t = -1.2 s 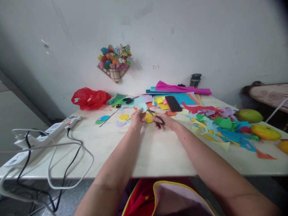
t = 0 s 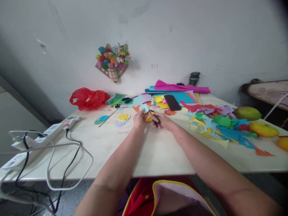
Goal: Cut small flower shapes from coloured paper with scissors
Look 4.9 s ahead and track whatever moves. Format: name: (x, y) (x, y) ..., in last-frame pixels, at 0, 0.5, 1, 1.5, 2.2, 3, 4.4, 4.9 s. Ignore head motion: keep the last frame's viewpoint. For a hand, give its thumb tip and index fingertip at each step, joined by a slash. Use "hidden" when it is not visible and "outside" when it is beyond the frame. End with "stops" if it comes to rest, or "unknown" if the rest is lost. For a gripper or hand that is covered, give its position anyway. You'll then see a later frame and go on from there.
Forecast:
black-handled scissors: (152, 115) (152, 114) (152, 114) (152, 114) (152, 115) (153, 115) (159, 118) (160, 119)
light blue paper flower cutout: (144, 109) (144, 109) (143, 108) (143, 109) (143, 109) (141, 108) (145, 114) (145, 115)
left hand: (144, 109)/(143, 110) (144, 109)/(142, 109) (144, 109)/(142, 109) (143, 109)/(142, 109) (143, 110)/(142, 109) (142, 109)/(140, 109) (143, 114)/(143, 112) (144, 115)/(145, 113)
right hand: (147, 116)/(152, 120) (147, 116)/(152, 120) (147, 117)/(152, 120) (147, 118)/(152, 121) (147, 118)/(152, 121) (149, 119)/(154, 121) (159, 127)/(161, 126) (158, 128)/(160, 126)

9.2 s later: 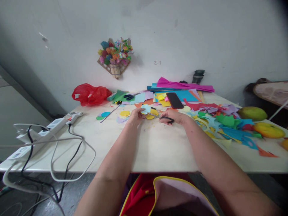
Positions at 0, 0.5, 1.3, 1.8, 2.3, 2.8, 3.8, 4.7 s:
black-handled scissors: (160, 116) (162, 109) (161, 107) stops
light blue paper flower cutout: (146, 109) (144, 107) (151, 108) (152, 108) (152, 108) (150, 109) (154, 116) (153, 112)
left hand: (144, 109)/(144, 106) (143, 107)/(142, 106) (151, 108)/(149, 108) (152, 108)/(149, 109) (152, 108)/(149, 109) (150, 109)/(148, 109) (154, 116)/(154, 116) (153, 113)/(152, 112)
right hand: (158, 124)/(161, 122) (158, 114)/(159, 110) (154, 111)/(157, 106) (154, 110)/(158, 107) (155, 110)/(159, 107) (157, 113)/(160, 109) (155, 113)/(157, 108) (153, 110)/(158, 108)

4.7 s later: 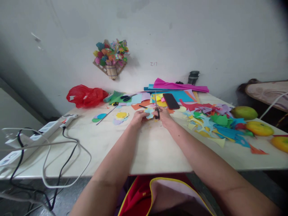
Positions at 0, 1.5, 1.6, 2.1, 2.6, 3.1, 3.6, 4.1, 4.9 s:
black-handled scissors: (156, 108) (157, 118) stops
light blue paper flower cutout: (149, 113) (143, 112) stops
left hand: (149, 114)/(148, 113) (142, 112)/(142, 111) (142, 112)/(142, 111) (143, 112)/(142, 111) (143, 111)/(141, 110) stops
right hand: (150, 111)/(154, 109) (156, 126)/(157, 125) (156, 127)/(157, 124) (155, 126)/(157, 124) (155, 126)/(156, 123) (154, 125)/(156, 122) stops

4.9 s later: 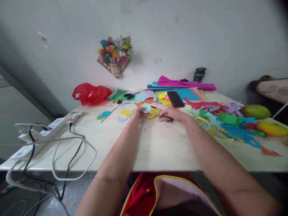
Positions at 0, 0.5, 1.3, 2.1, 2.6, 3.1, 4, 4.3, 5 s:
black-handled scissors: (160, 115) (160, 115) (160, 114) (162, 108) (162, 105) (162, 105) (161, 105) (161, 106) (159, 108)
light blue paper flower cutout: (146, 108) (147, 108) (146, 108) (143, 105) (151, 106) (152, 106) (152, 105) (150, 106) (146, 106)
left hand: (145, 108)/(145, 106) (145, 109)/(145, 106) (145, 109)/(145, 106) (143, 106)/(142, 104) (150, 107)/(149, 105) (152, 107)/(151, 106) (152, 106)/(150, 106) (151, 106)/(149, 106) (147, 106)/(146, 105)
right hand: (158, 122)/(160, 120) (157, 121)/(160, 120) (157, 121)/(159, 120) (158, 113)/(160, 110) (154, 110)/(158, 106) (154, 108)/(159, 105) (155, 109)/(158, 105) (155, 110)/(159, 106) (153, 112)/(158, 111)

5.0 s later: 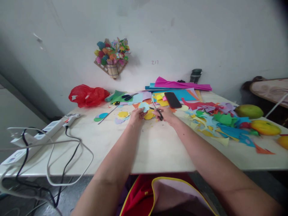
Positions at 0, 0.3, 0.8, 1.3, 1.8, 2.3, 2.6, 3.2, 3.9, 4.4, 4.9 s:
light blue paper flower cutout: (144, 107) (144, 107) (144, 107) (145, 108) (145, 108) (144, 108) (144, 108) (144, 108) (151, 114) (153, 116) (151, 112)
left hand: (144, 108)/(143, 106) (144, 108)/(143, 106) (144, 108)/(143, 107) (144, 109)/(144, 107) (145, 109)/(143, 107) (144, 109)/(143, 107) (144, 109)/(143, 107) (144, 109)/(143, 107) (151, 114)/(150, 113) (153, 116)/(152, 114) (151, 112)/(148, 112)

